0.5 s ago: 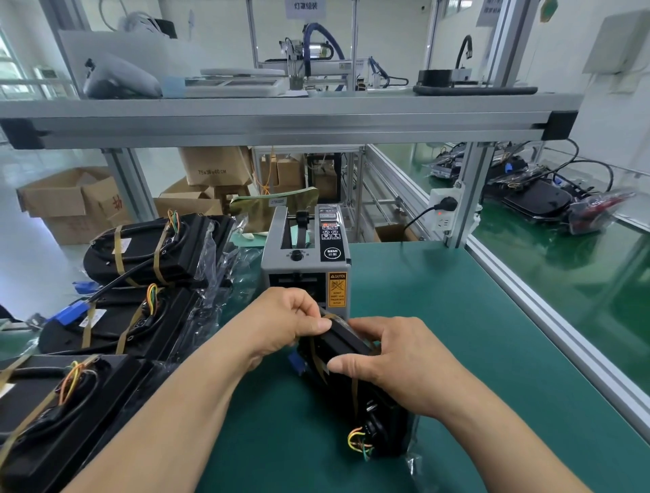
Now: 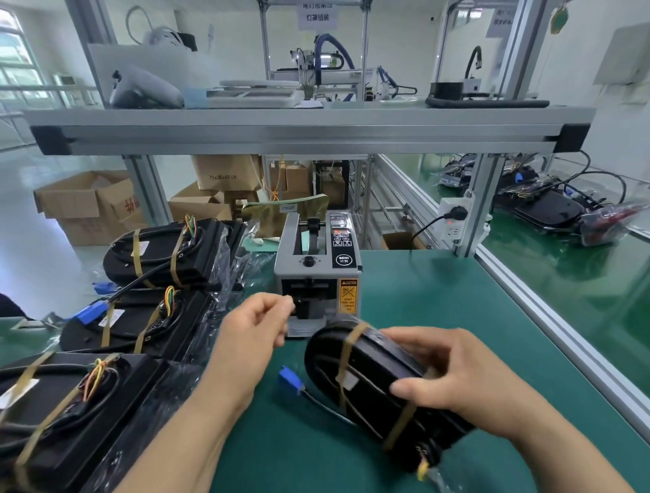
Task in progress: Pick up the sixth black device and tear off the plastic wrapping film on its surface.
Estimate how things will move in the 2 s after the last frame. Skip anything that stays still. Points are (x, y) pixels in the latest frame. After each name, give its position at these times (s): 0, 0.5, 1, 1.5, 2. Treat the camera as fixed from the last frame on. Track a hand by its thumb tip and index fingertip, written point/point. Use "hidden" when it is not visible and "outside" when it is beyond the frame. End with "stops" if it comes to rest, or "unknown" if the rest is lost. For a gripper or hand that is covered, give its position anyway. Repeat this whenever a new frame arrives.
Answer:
black device with tan tape and coiled cable: (381, 391) (412, 421) (227, 335) (114, 275) (123, 295)
left hand: (289, 301)/(294, 316) (350, 433)/(356, 349) (126, 313)/(156, 293) (43, 264)/(63, 267) (59, 287)/(61, 273)
right hand: (394, 395)/(371, 340) (456, 422)/(409, 347) (383, 311)/(319, 293) (155, 282)/(202, 258) (129, 327)/(195, 272)

